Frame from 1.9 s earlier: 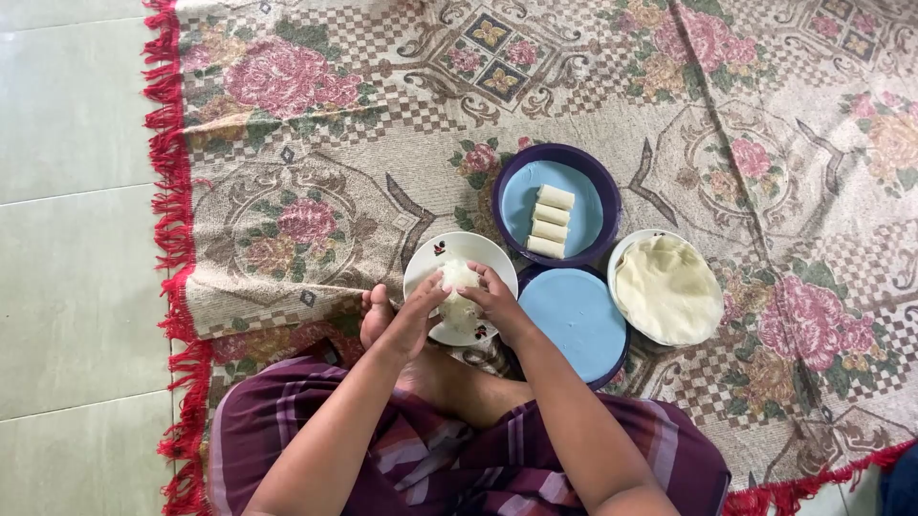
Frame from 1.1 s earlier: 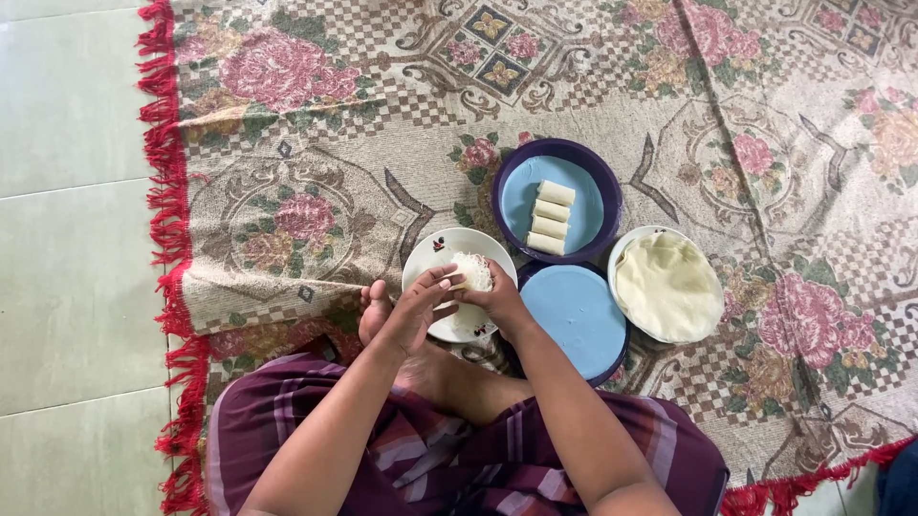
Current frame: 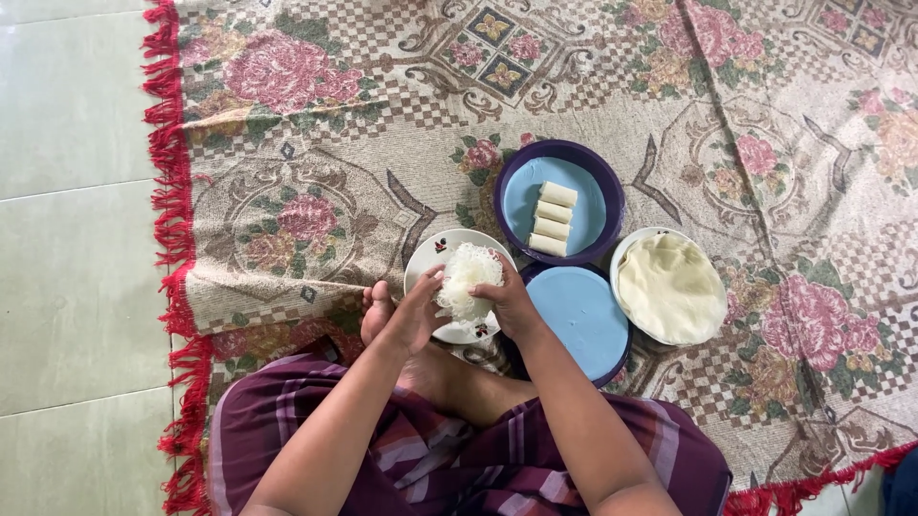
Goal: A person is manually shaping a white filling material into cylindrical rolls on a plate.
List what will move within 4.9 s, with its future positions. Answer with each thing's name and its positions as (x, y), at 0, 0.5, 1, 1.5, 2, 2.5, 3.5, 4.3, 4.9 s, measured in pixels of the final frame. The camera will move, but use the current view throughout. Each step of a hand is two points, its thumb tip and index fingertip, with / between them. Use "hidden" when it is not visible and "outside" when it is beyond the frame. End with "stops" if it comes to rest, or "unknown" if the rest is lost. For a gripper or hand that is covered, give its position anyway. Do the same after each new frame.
left hand: (442, 274)/(444, 265) (442, 268)/(444, 269) (454, 288)/(441, 269) (456, 292)/(441, 273) (452, 295)/(440, 270) (449, 291)/(438, 265) (449, 286)/(443, 263) (454, 290)/(436, 262) (470, 305)/(441, 251)
right hand: (466, 292)/(481, 251) (462, 299)/(472, 257) (466, 290)/(478, 255) (461, 289)/(474, 251) (464, 286)/(479, 249) (478, 287)/(477, 254) (478, 293)/(473, 265) (486, 267)/(479, 256) (480, 262)/(477, 252)

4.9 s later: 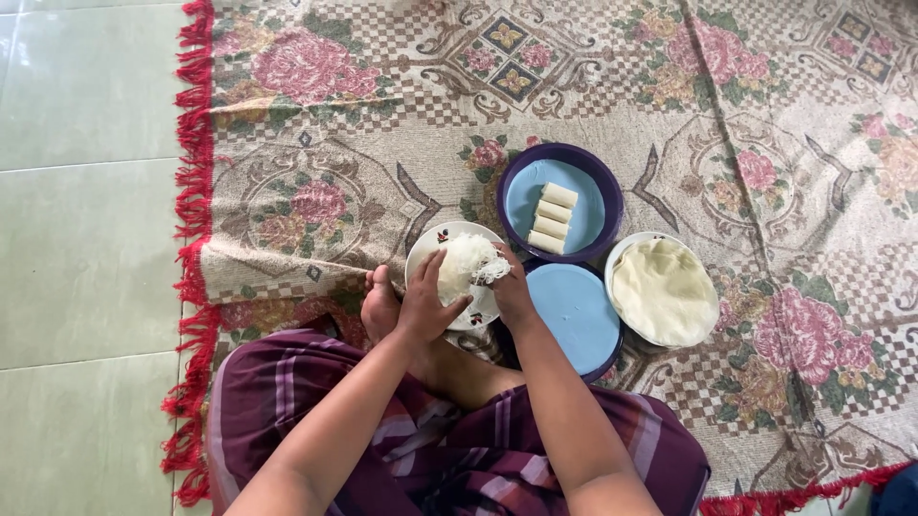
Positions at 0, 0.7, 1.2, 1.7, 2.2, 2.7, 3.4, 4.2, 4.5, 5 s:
clump of white vermicelli noodles: (468, 264) (467, 237) (458, 261) (455, 288) (460, 282) (461, 283) (467, 283) (469, 277) stops
left hand: (469, 297)/(445, 246) (462, 269)/(449, 228) (466, 302)/(448, 255) (459, 333)/(448, 282) (443, 317)/(453, 268) (448, 304)/(446, 292) (464, 298)/(468, 289) (460, 303)/(451, 259) (470, 310)/(452, 267) (486, 304)/(472, 287)
right hand: (481, 258)/(478, 249) (476, 238)/(479, 218) (471, 255)/(471, 240) (461, 285)/(466, 262) (470, 310)/(469, 271) (474, 306)/(465, 262) (453, 300)/(455, 272) (481, 284)/(471, 265) (475, 279)/(469, 263) (476, 268)/(472, 260)

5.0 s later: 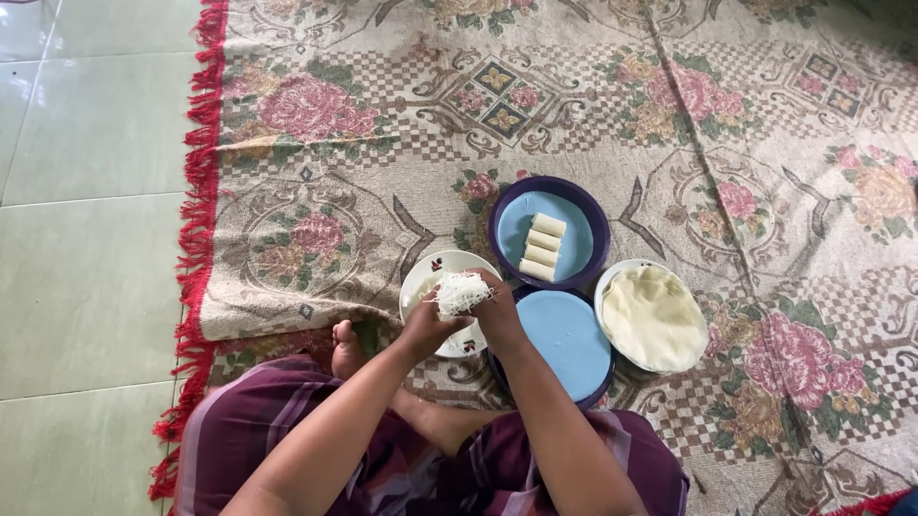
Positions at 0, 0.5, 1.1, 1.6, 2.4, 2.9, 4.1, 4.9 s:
left hand: (474, 322)/(461, 305) (454, 305)/(453, 292) (446, 297)/(443, 289) (451, 294)/(444, 286) (455, 300)/(451, 284) (443, 300)/(445, 276) (464, 313)/(453, 292) (442, 304)/(440, 279)
right hand: (463, 285)/(459, 277) (470, 292)/(465, 273) (477, 307)/(476, 287) (465, 306)/(462, 275) (440, 313)/(451, 288) (464, 297)/(476, 269) (461, 295)/(469, 265) (453, 314)/(459, 268)

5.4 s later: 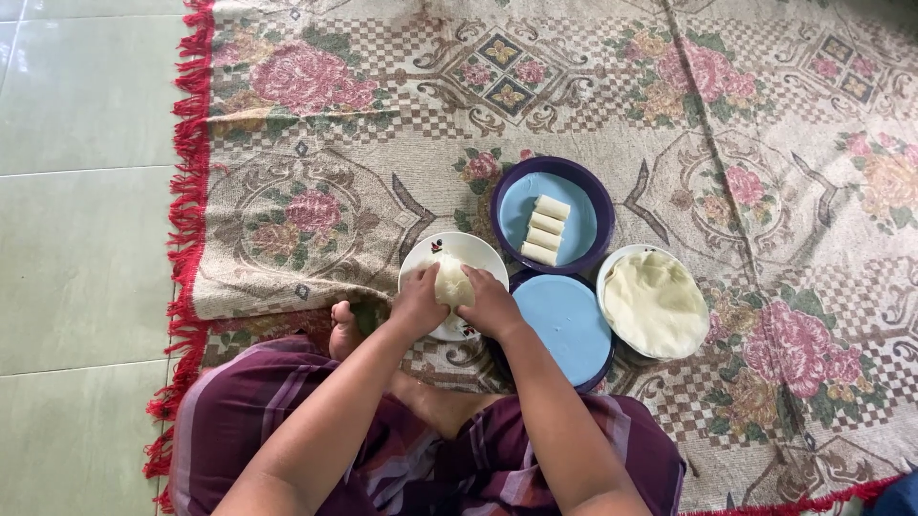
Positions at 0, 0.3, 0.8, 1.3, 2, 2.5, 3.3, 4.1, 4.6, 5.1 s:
clump of white vermicelli noodles: (452, 282) (453, 286) (454, 291) (452, 290) (454, 288) (454, 281) (457, 277) (456, 277) (464, 274) (460, 264)
left hand: (447, 308)/(437, 264) (449, 315)/(438, 267) (455, 322)/(438, 289) (454, 310)/(438, 286) (446, 305)/(449, 272) (448, 302)/(444, 273) (449, 291)/(452, 271) (455, 306)/(444, 266) (465, 298)/(466, 284) (447, 285)/(443, 259)
right hand: (455, 308)/(461, 266) (458, 308)/(462, 266) (459, 316)/(463, 280) (467, 303)/(455, 283) (461, 315)/(458, 270) (471, 288)/(476, 281) (473, 293)/(458, 259) (470, 274)/(470, 259) (482, 266)/(485, 258) (488, 273)/(483, 257)

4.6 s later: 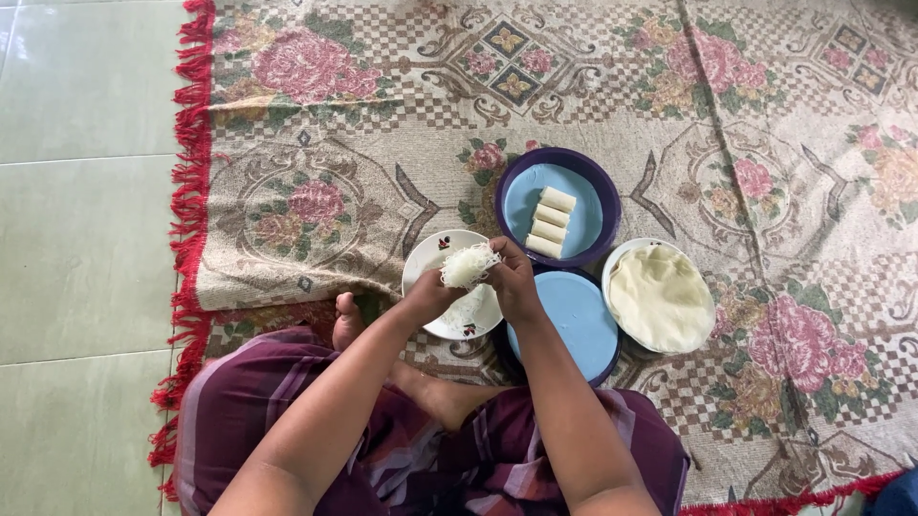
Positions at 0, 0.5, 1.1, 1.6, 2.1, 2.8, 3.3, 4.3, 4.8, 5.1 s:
clump of white vermicelli noodles: (468, 267) (463, 257) (455, 274) (466, 283) (470, 262) (459, 262) (459, 276) stops
left hand: (468, 291)/(469, 277) (449, 278)/(446, 252) (440, 284)/(449, 262) (454, 288)/(480, 272) (444, 286)/(454, 243) (456, 289)/(441, 282) (447, 305)/(451, 258) (445, 329)/(454, 293) (441, 328)/(448, 301) (436, 327)/(436, 310)
right hand: (485, 259)/(489, 251) (492, 267)/(487, 250) (469, 294)/(462, 247) (449, 295)/(456, 269) (463, 270)/(471, 258) (456, 278)/(472, 248) (470, 287)/(467, 258) (466, 295)/(468, 273) (468, 300)/(455, 270) (478, 294)/(474, 258)

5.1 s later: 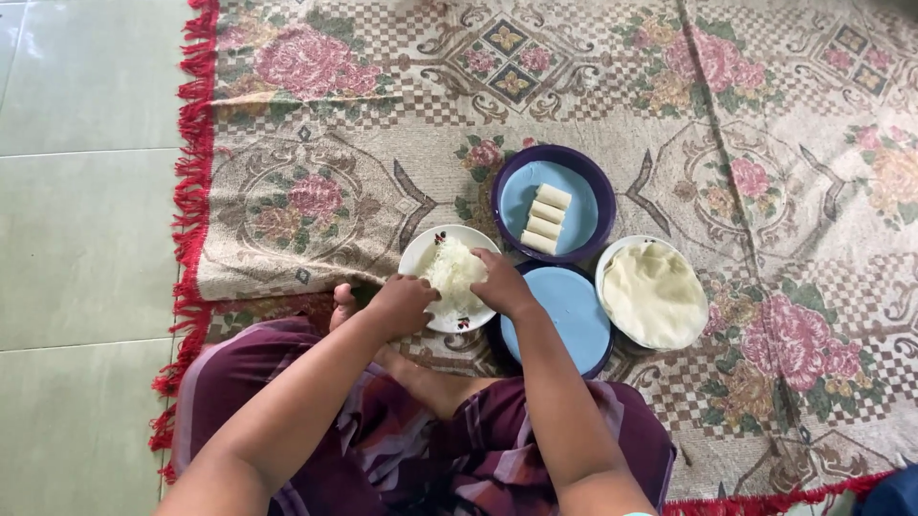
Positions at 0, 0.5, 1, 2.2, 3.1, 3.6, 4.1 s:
left hand: (432, 319)/(432, 302) (434, 310)/(450, 264) (443, 321)/(450, 261) (459, 295)/(444, 255) (455, 285)/(451, 283) (463, 283)/(457, 273) (465, 277)/(461, 266)
right hand: (473, 286)/(470, 251) (462, 301)/(465, 249) (456, 298)/(461, 249) (456, 300)/(467, 248) (448, 307)/(461, 252) (446, 306)/(456, 251) (446, 310)/(451, 257)

